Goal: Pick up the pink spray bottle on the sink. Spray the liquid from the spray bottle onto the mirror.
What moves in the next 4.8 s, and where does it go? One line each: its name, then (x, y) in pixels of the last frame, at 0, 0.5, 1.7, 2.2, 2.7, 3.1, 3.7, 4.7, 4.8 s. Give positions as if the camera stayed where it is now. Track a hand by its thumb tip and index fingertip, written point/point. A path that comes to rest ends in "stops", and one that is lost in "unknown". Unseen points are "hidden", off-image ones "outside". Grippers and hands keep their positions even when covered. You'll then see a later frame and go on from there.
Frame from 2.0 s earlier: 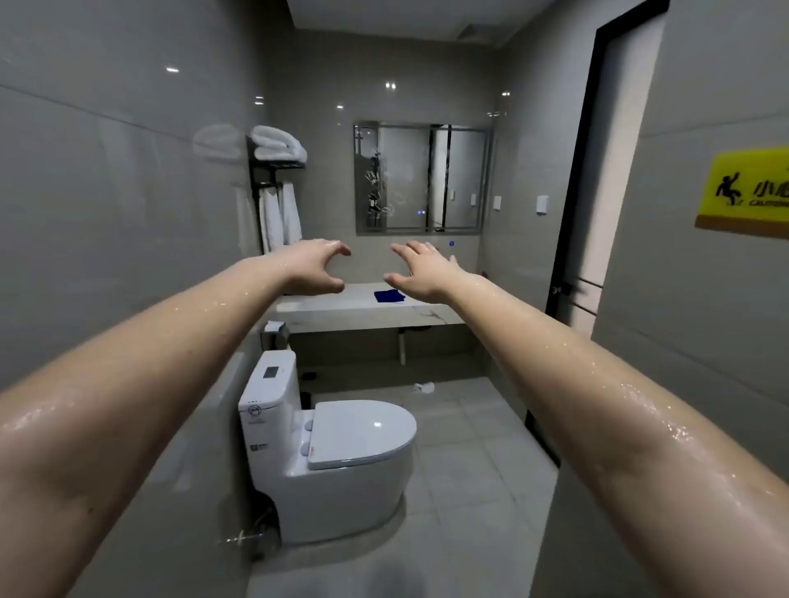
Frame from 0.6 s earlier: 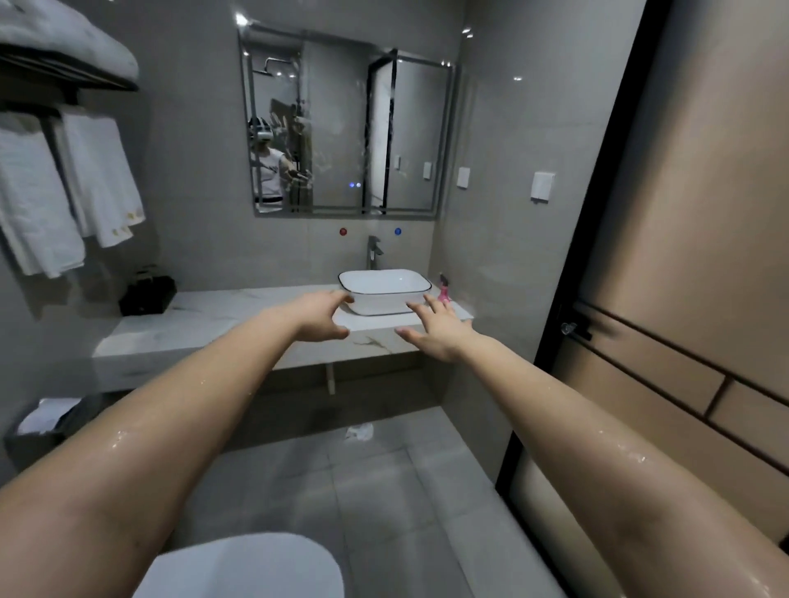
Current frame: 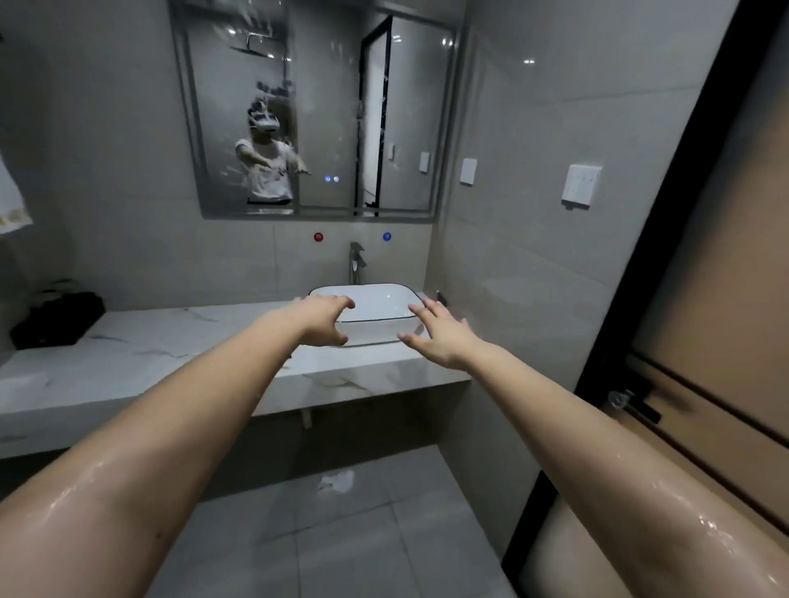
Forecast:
pink spray bottle: (443, 306) (443, 306) (443, 306) (441, 307) (437, 296) (419, 249) (378, 241) stops
left hand: (346, 334)/(353, 300) (391, 300)/(392, 275) (419, 273)/(421, 263) (430, 288)/(430, 283) (419, 276)/(421, 271) (409, 242)/(410, 236) (369, 218)/(369, 217) (366, 218)/(363, 224) (367, 219)/(363, 217)
right hand: (400, 331)/(410, 301) (444, 300)/(448, 280) (440, 286)/(448, 276) (439, 296)/(439, 292) (441, 285)/(437, 283) (421, 233)/(420, 229) (374, 222)/(372, 220) stops

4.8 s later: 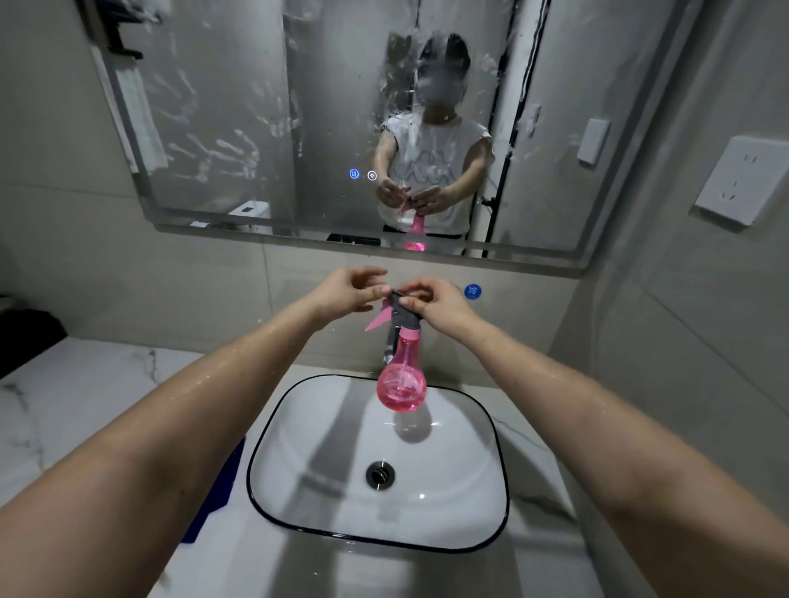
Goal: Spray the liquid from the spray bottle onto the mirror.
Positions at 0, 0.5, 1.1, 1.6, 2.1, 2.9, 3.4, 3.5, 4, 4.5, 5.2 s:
pink spray bottle: (403, 365) (405, 367) (404, 370) (408, 370) (402, 370) (407, 305) (406, 310) (405, 306) (375, 299) (178, 181) outside
left hand: (387, 293)/(386, 280) (391, 292)/(388, 292) (391, 299)/(388, 294) (393, 306)/(392, 293) (388, 307)/(386, 294) (407, 330)/(401, 305) (399, 336)/(404, 315) (396, 327)/(403, 306) (370, 313)/(378, 297) (179, 197)/(178, 165) (40, 17)/outside
right hand: (402, 301)/(400, 290) (404, 302)/(401, 291) (403, 307)/(399, 296) (406, 307)/(402, 295) (400, 309)/(396, 298) (407, 239)/(414, 225) (409, 239)/(407, 223) (402, 244)/(403, 231) (345, 275)/(339, 265) (169, 129)/(175, 109) outside

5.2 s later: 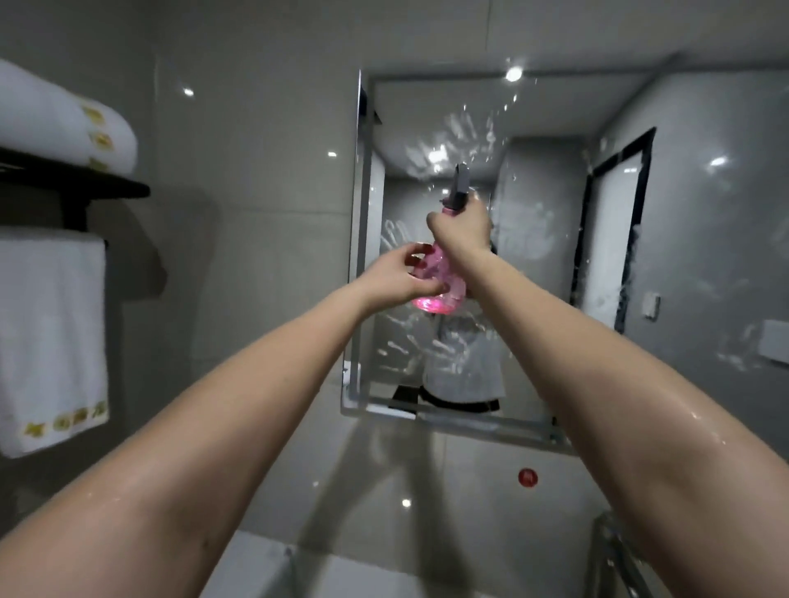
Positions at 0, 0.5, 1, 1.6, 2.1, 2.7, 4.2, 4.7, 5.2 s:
pink spray bottle: (444, 261) (429, 240) (401, 258) (386, 274) (395, 275) (456, 280) (734, 300) outside outside
left hand: (448, 290)/(435, 252) (437, 263)/(424, 234) (407, 281)/(401, 253) (387, 297)/(390, 271) (393, 299)/(397, 271) (453, 308)/(457, 276) (752, 333)/(719, 289) outside outside
right hand: (438, 218)/(443, 202) (420, 203)/(420, 193) (398, 220)/(397, 205) (384, 239)/(383, 231) (390, 234)/(393, 231) (454, 243)/(456, 228) (731, 251)/(729, 233) outside outside

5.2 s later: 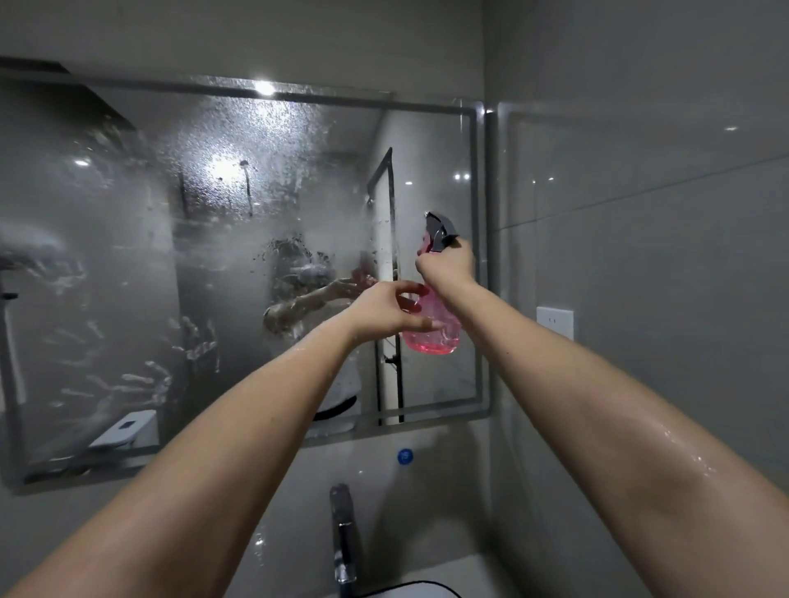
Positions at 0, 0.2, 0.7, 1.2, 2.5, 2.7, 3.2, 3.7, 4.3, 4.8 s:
pink spray bottle: (433, 303) (446, 305) (474, 346) (479, 400) (424, 479) (381, 473) (243, 489) (104, 485) outside outside
left hand: (442, 330)/(427, 296) (455, 334)/(439, 298) (480, 370)/(471, 333) (485, 429)/(474, 388) (427, 509)/(417, 466) (379, 509)/(374, 463) (233, 531)/(239, 476) (87, 528)/(106, 474) outside/(2, 543) outside
right hand: (423, 253)/(419, 247) (441, 260)/(438, 251) (468, 300)/(462, 289) (464, 355)/(460, 346) (404, 424)/(400, 434) (369, 420)/(370, 427) (237, 436)/(230, 436) (98, 422)/(92, 429) outside outside

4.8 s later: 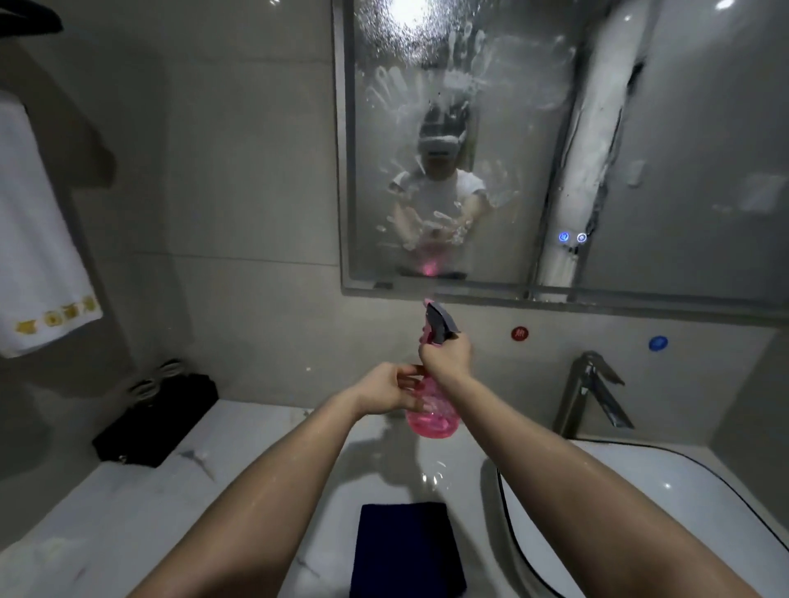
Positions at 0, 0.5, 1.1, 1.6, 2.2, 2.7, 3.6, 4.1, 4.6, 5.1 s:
pink spray bottle: (434, 387) (499, 407) (691, 433) outside outside outside outside outside outside outside
left hand: (424, 411)/(428, 380) (483, 427)/(489, 396) (665, 453)/(658, 416) outside outside outside outside outside outside outside
right hand: (426, 340)/(419, 335) (495, 353)/(492, 344) (652, 381)/(651, 366) outside outside outside outside outside outside outside

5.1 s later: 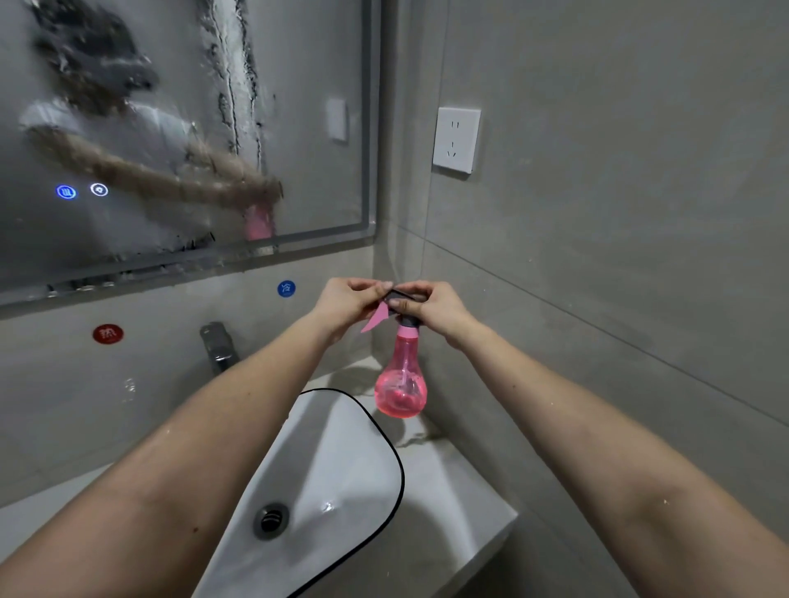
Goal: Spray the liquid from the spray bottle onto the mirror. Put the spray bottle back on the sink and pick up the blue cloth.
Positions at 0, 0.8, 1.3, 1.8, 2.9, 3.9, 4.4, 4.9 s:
pink spray bottle: (402, 367) (363, 374) (348, 353) (325, 379) (315, 381) stops
left hand: (391, 286)/(390, 288) (340, 300)/(342, 298) (327, 308)/(317, 300) (306, 380)/(300, 364) (80, 459)/(56, 436) outside outside outside
right hand: (391, 306)/(393, 294) (349, 318)/(353, 306) (339, 311)/(340, 301) (324, 363)/(324, 353) (127, 407)/(114, 394) outside outside outside

